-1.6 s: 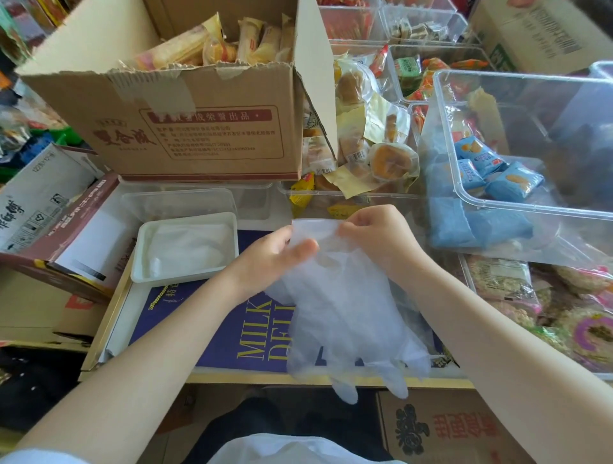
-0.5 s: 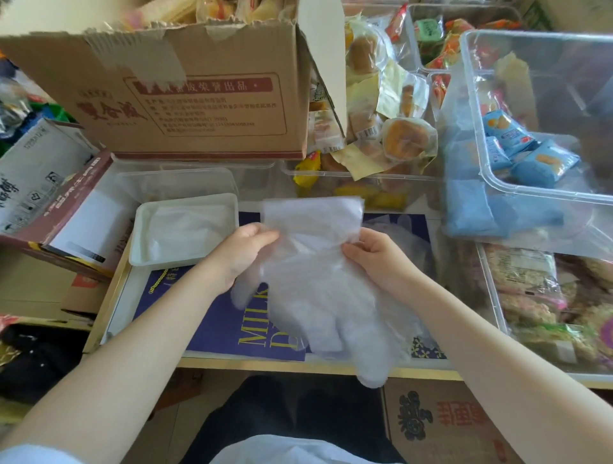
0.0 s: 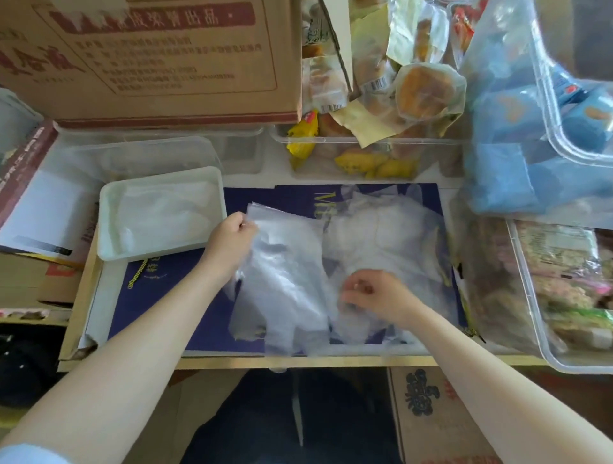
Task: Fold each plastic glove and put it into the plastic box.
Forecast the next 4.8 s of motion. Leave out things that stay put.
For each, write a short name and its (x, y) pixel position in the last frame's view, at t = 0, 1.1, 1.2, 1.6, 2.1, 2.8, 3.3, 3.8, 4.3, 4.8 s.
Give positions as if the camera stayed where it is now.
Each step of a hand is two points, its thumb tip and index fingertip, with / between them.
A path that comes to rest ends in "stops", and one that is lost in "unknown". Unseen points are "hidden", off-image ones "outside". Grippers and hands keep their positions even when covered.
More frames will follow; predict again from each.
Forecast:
stack of clear plastic gloves: (284, 282) (295, 303) (290, 301) (266, 309) (268, 296) (259, 311) (267, 309) (279, 307) (279, 297) (278, 297)
clear plastic glove: hidden hidden hidden (362, 231) (347, 216) (298, 293) (289, 292) (292, 292) (286, 286) (281, 285)
left hand: (253, 221)/(254, 234) (311, 246)/(315, 254) (301, 244)/(305, 253) (274, 251)/(281, 255) (257, 232)/(243, 246) (268, 231)/(275, 239) (279, 235)/(284, 242) (275, 251)/(273, 252) (286, 234)/(265, 246) (273, 232)/(266, 245)
right hand: (341, 295)/(347, 292) (334, 248)/(333, 254) (331, 241)/(334, 233) (348, 237)/(387, 213) (350, 216)/(354, 207) (317, 264)/(305, 227) (317, 246)/(313, 247) (325, 245)/(332, 235) (289, 227)/(294, 228) (288, 229)/(293, 235)

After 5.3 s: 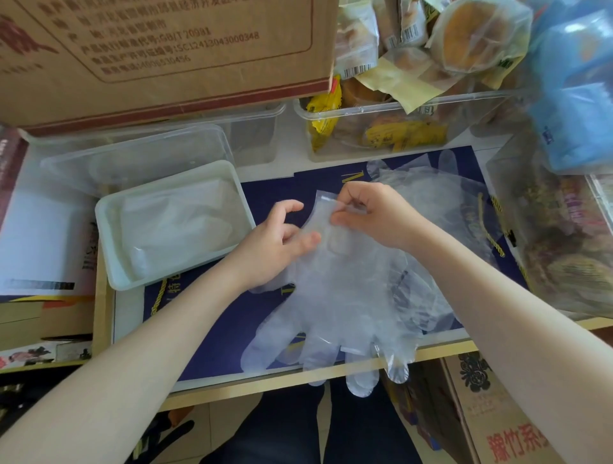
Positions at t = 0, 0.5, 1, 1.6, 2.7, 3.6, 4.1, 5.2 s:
stack of clear plastic gloves: (337, 292) (340, 293) (335, 230) (324, 252) (317, 297) (359, 319) (301, 267) (320, 257)
clear plastic glove: hidden hidden hidden hidden hidden (440, 227) (404, 229) (340, 238)
left hand: (321, 231)/(311, 214) (327, 236)/(317, 239) (285, 176)/(292, 185) (275, 205)/(276, 214) (321, 232)/(326, 238) (373, 257)/(370, 264) (276, 190)/(284, 197) (284, 188)/(305, 192)
right hand: (329, 217)/(336, 215) (329, 222)/(331, 215) (372, 264)/(361, 248) (339, 302)/(345, 279) (405, 242)/(422, 222) (396, 250)/(392, 224) (422, 192)/(426, 193) (359, 202)/(370, 202)

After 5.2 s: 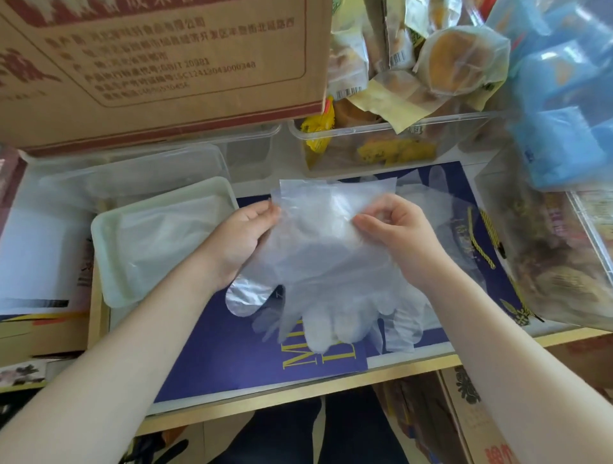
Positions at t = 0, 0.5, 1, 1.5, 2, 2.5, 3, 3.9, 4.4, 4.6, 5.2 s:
stack of clear plastic gloves: (316, 273) (332, 255) (338, 278) (315, 269) (352, 338) (396, 332) (341, 325) (300, 282) (328, 247) (342, 255) (348, 289)
clear plastic glove: hidden hidden hidden hidden hidden hidden (370, 225) (376, 229) (461, 280) (360, 306) (357, 278)
left hand: (280, 205)/(301, 209) (300, 219)/(309, 214) (300, 223)/(312, 214) (285, 216)/(280, 222) (354, 274)/(358, 275) (393, 267)/(391, 280) (306, 259)/(307, 272) (262, 225)/(256, 255) (302, 198)/(315, 209) (320, 208)/(337, 212) (324, 238)/(324, 231)
right hand: (353, 218)/(364, 218) (344, 217)/(361, 179) (349, 259)/(347, 260) (384, 259)/(385, 254) (414, 246)/(415, 251) (399, 250)/(396, 249) (405, 257)/(408, 239) (409, 177)/(398, 187) (463, 234)/(459, 253) (396, 223)/(397, 232) (372, 209)/(370, 209)

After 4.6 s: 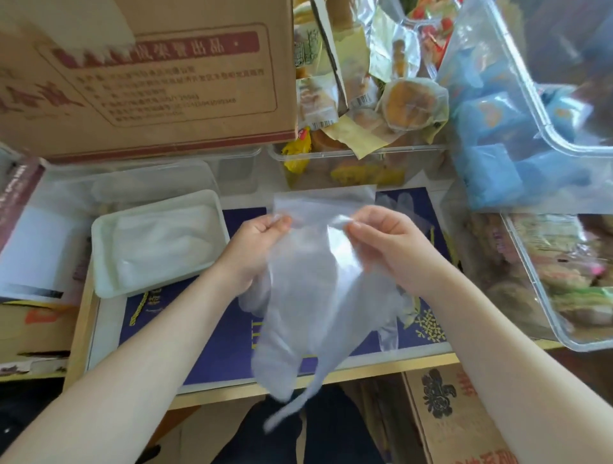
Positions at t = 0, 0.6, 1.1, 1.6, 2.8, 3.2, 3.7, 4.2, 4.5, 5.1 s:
stack of clear plastic gloves: (306, 258) (314, 291) (316, 269) (311, 252) (322, 244) (298, 266) (306, 275) (289, 296) (212, 257) (166, 242)
clear plastic glove: (316, 301) (322, 283) hidden hidden hidden hidden hidden hidden hidden hidden
left hand: (290, 217)/(303, 220) (294, 245)/(297, 239) (281, 238)/(295, 228) (278, 227)/(286, 205) (279, 238)/(282, 240) (278, 238)/(276, 233) (275, 239)/(257, 202) (267, 241)/(272, 244) (161, 224)/(160, 220) (127, 245)/(109, 219)
right hand: (345, 229)/(347, 236) (340, 222)/(336, 222) (331, 226)/(327, 228) (332, 247)/(324, 247) (340, 253)/(344, 257) (353, 286)/(315, 271) (307, 246)/(324, 260) (274, 261)/(295, 259) (251, 240)/(257, 249) (207, 213)/(207, 194)

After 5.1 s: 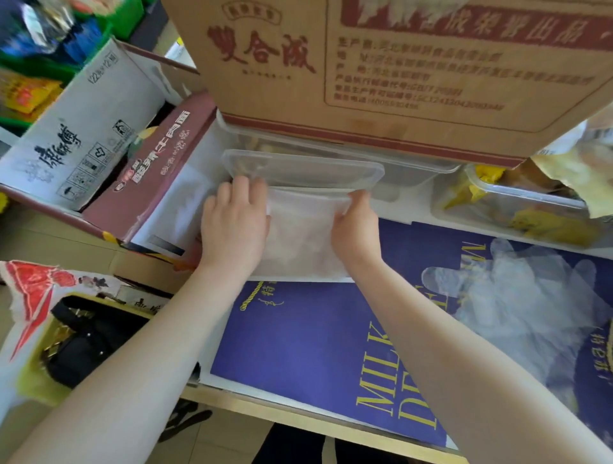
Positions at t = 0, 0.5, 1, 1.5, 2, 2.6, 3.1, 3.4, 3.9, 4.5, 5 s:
stack of clear plastic gloves: (300, 234) (294, 241) (312, 239) (301, 236) stops
clear plastic glove: hidden hidden hidden (506, 305) (516, 306) (595, 333) (596, 321) (551, 338) (425, 378) (469, 337) (487, 232)
clear plastic glove: hidden hidden hidden hidden hidden hidden hidden hidden (513, 305) (600, 339) outside
left hand: (259, 224)/(251, 192) (283, 260)/(282, 209) (276, 258)/(284, 212) (409, 289)/(407, 290) (512, 316)/(509, 273) (611, 338)/(609, 346) (483, 321)/(474, 347) (556, 295)/(562, 295) (421, 312)/(422, 327) (453, 269)/(478, 290) (464, 198)/(504, 210)
right hand: (346, 214)/(349, 191) (315, 253)/(296, 224) (348, 247)/(348, 230) (504, 295)/(534, 282) (536, 320)/(544, 326) outside outside outside (544, 332)/(562, 314) outside outside

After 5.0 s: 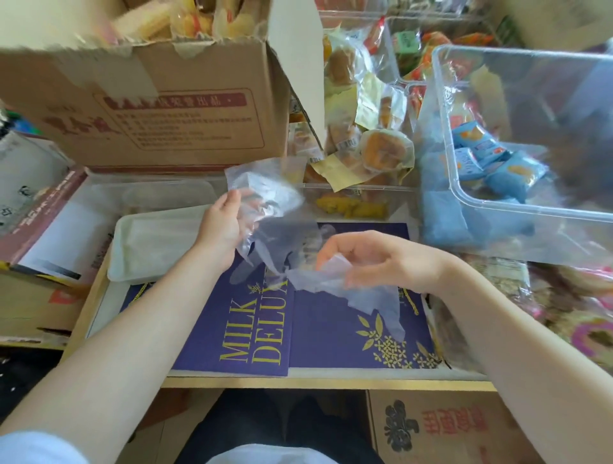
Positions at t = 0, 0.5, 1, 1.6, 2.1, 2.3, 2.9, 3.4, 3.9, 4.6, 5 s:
clear plastic glove: (268, 210) (295, 282) (298, 291) (308, 297) (294, 298) (268, 302) (273, 322) (316, 298) (310, 291) (249, 260) (277, 268)
clear plastic glove: (354, 287) (319, 277) (310, 281) (312, 292) hidden hidden hidden hidden hidden hidden hidden
clear plastic glove: hidden hidden hidden (336, 247) (336, 247) (336, 247) (322, 258) (328, 203) (337, 196) (310, 264) (284, 271)
left hand: (234, 190)/(256, 193) (307, 241)/(323, 242) (285, 268)/(292, 273) (262, 309)/(268, 302) (274, 257)/(278, 262) (245, 256)/(251, 262) (268, 278)/(272, 287) (314, 250)/(329, 256) (312, 243)/(322, 250) (218, 211)/(229, 224) (265, 214)/(280, 215)
right hand: (340, 278)/(324, 275) (305, 247)/(317, 241) (297, 257)/(313, 243) (307, 275)/(319, 272) (311, 282)/(317, 282) (340, 278)/(341, 278) (347, 269)/(350, 271) (357, 253)/(378, 255) (351, 252)/(354, 254) (337, 263)/(327, 268) (304, 237)/(303, 241)

